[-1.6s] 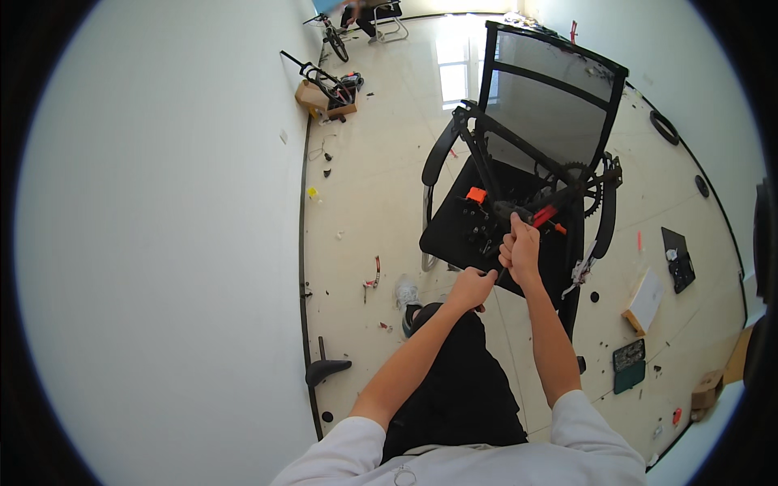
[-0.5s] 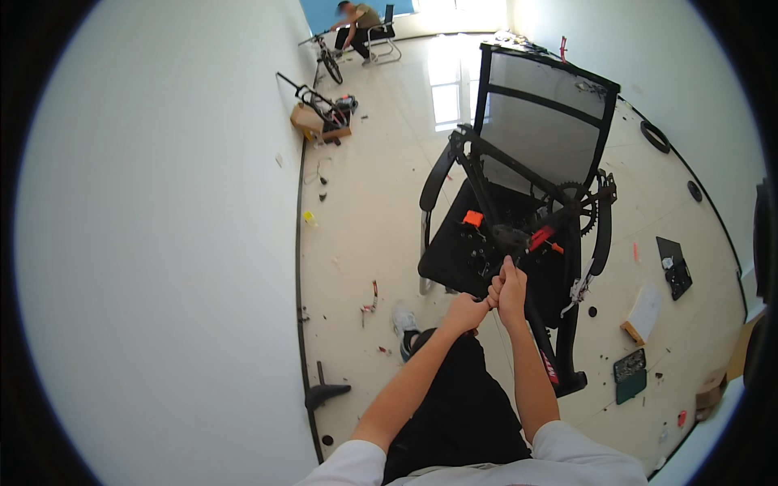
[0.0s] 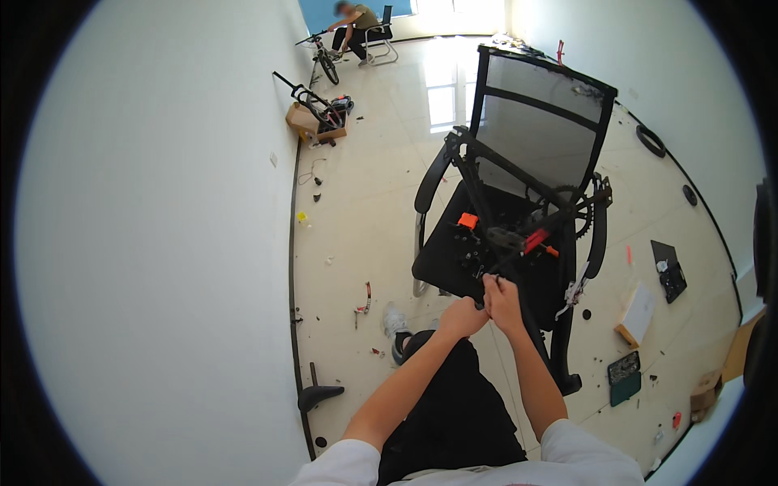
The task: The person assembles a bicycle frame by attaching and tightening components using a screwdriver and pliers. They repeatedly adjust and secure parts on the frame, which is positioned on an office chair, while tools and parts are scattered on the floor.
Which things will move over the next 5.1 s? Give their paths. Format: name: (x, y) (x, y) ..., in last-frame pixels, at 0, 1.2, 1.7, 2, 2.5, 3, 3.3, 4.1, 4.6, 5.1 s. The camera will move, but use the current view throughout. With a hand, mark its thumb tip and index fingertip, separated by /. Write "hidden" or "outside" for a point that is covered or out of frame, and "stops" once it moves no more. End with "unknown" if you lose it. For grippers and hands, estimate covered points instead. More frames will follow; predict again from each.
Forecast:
long black hex key: (491, 287) (497, 290) (498, 314) (501, 304) (505, 293) (486, 301) (483, 296) (497, 305) (471, 321) (478, 317)
small black bicycle component: (478, 306) (470, 307) (466, 302) (481, 306) (471, 302) (457, 303) (463, 301) (475, 307) (465, 294) (460, 298)
left hand: (488, 310)/(474, 317) (485, 305)/(477, 316) (486, 293)/(477, 309) (497, 307)/(482, 317) (488, 298)/(478, 311) (466, 284)/(460, 298) (482, 299)/(475, 309) (492, 300)/(482, 310) (483, 287)/(474, 302) (473, 282)/(466, 296)
right hand: (486, 276)/(488, 293) (516, 282)/(493, 283) (514, 317)/(493, 322) (519, 297)/(494, 297) (518, 291)/(497, 292) (507, 299)/(489, 303) (501, 305)/(478, 301) (512, 295)/(501, 301) (473, 343)/(464, 330) (491, 325)/(477, 338)

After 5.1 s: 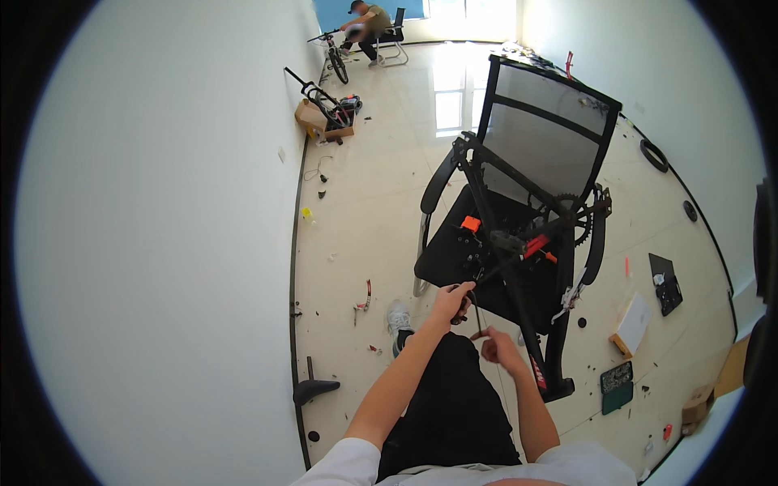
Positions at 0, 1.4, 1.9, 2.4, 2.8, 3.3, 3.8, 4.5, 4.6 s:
long black hex key: (478, 317) (519, 294) (462, 316) (473, 319) (481, 322) (513, 281) (472, 319) (495, 312) (494, 308)
small black bicycle component: (461, 298) (484, 302) (448, 287) (477, 304) (467, 296) (477, 302) (465, 294) (477, 306) (474, 302)
left hand: (474, 282)/(467, 296) (496, 297)/(491, 305) (461, 275)/(458, 288) (492, 299)/(481, 305) (483, 289)/(477, 303) (490, 297)/(480, 306) (479, 288)/(472, 300) (488, 302)/(474, 310) (486, 300)/(473, 309)
right hand: (490, 326)/(475, 337) (533, 281)/(505, 285) (481, 320)/(467, 323) (493, 312)/(476, 305) (493, 330)/(483, 331) (511, 300)/(501, 288) (479, 347)/(462, 338) (501, 307)/(494, 304) (498, 310)/(492, 306)

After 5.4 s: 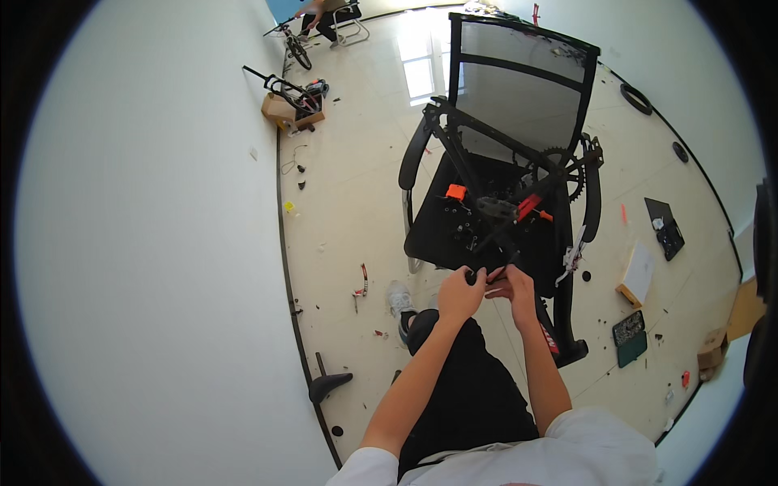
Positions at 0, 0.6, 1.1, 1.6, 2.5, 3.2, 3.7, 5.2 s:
long black hex key: (504, 269) (513, 326) (503, 324) (506, 322) (508, 290) (492, 295) (507, 272) (506, 288)
small black bicycle component: (472, 277) (498, 298) (498, 300) (499, 300) (477, 283) (474, 293) (471, 281) (476, 281)
left hand: (483, 268)/(471, 279) (508, 302)/(494, 296) (505, 299)/(491, 295) (510, 298)/(492, 300) (495, 280)/(482, 294) (478, 258)/(471, 299) (488, 272)/(474, 292) (490, 274)/(481, 283)
right hand: (511, 266)/(493, 275) (513, 316)/(511, 325) (502, 315)/(506, 326) (506, 308)/(513, 325) (496, 299)/(501, 292) (496, 296)/(490, 291) (523, 263)/(497, 282) (513, 288)/(494, 296)

